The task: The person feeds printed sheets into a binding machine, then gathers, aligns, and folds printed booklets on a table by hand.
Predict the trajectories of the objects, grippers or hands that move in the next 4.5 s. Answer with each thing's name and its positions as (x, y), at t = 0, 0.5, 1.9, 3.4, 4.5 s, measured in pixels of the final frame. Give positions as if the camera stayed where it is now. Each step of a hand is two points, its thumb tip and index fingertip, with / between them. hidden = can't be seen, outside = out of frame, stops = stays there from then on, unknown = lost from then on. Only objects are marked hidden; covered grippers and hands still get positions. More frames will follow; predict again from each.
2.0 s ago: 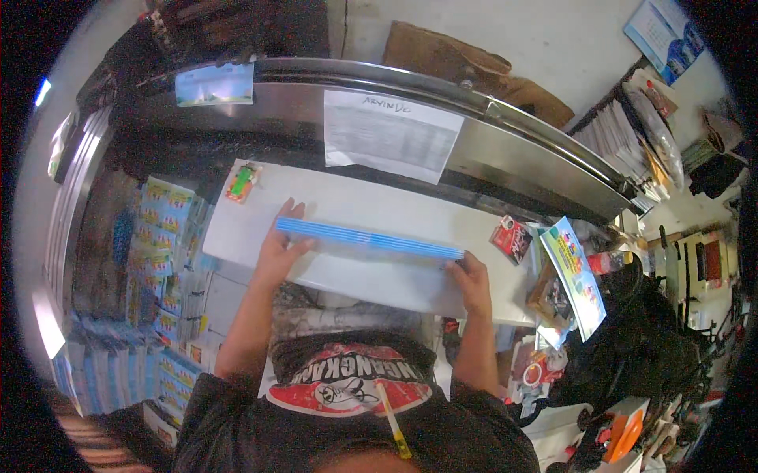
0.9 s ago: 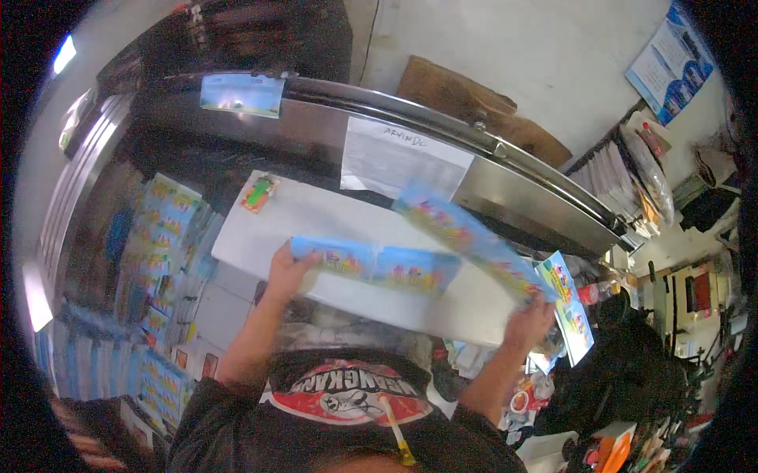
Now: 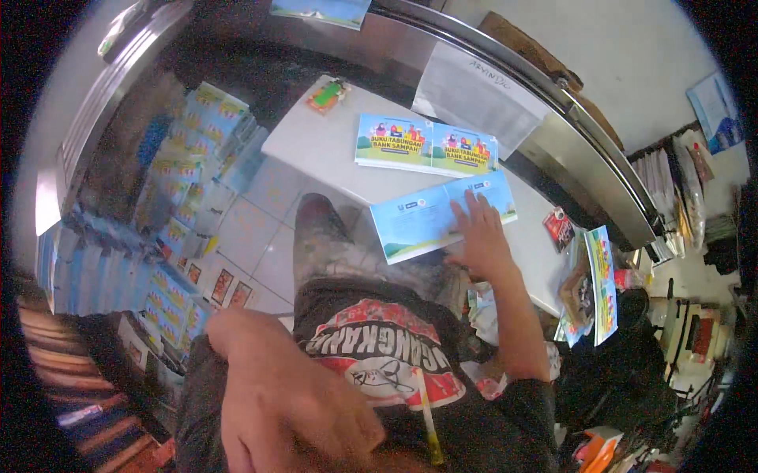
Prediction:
stack of blue printed booklets: (428, 147) (428, 147) (428, 147) (441, 163) (450, 171)
blue printed booklet: (444, 216) (421, 208) (434, 194) (319, 5) (319, 5)
left hand: outside outside (384, 261)/(404, 227) (300, 133)/(280, 118) (297, 128)/(289, 120)
right hand: (443, 253)/(452, 207) (424, 208)/(433, 201) (470, 170)/(472, 160) (452, 174)/(460, 141) (455, 136)/(459, 141)

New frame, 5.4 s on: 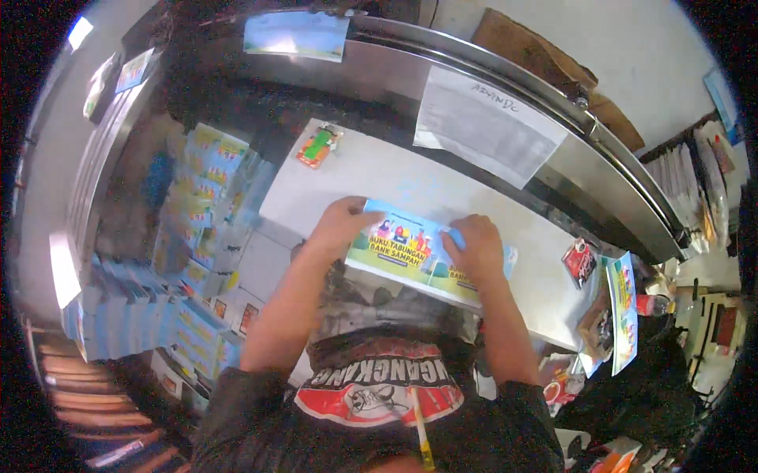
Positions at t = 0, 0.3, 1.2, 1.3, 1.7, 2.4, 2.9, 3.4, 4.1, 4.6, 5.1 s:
stack of blue printed booklets: (429, 253) (431, 253) (449, 246) (448, 248) (452, 244) (454, 238) (450, 246) (523, 271) stops
thin bundle of blue printed booklets: hidden hidden hidden hidden hidden hidden (457, 236) (357, 169) (411, 223) (415, 230) (416, 236)
left hand: (382, 215)/(369, 205) (380, 225)/(368, 211) (384, 250)/(380, 219) (379, 249)/(374, 217) (383, 237)/(380, 217) (385, 237)/(379, 218) (388, 234)/(384, 215) (300, 214)/(287, 204) (295, 160)/(274, 152) (293, 162)/(277, 159) (299, 164)/(282, 163)
right hand: (444, 236)/(455, 226) (434, 241)/(451, 226) (512, 272)/(534, 242) (512, 271)/(526, 248) (516, 269)/(529, 254) (515, 280)/(533, 259) (519, 284)/(532, 275) (573, 273)/(587, 264) (419, 250)/(428, 202) (435, 287)/(431, 268) (425, 303)/(421, 281)

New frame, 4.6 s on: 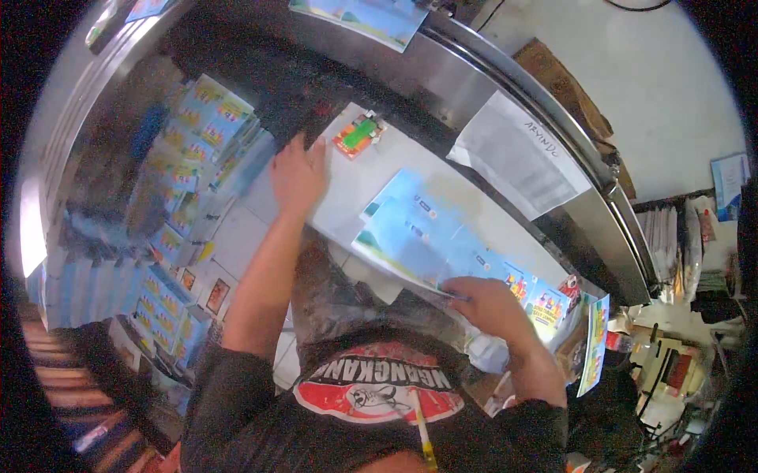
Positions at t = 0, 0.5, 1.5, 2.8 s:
thin bundle of blue printed booklets: (441, 246) (434, 250) (468, 266) (534, 81)
left hand: (321, 145)/(299, 137) (325, 149)/(304, 142) (446, 290)/(450, 244) (329, 138)/(310, 128)
right hand: (452, 305)/(449, 286) (434, 317)/(433, 294) (484, 258)/(491, 232) (563, 128)/(558, 96)

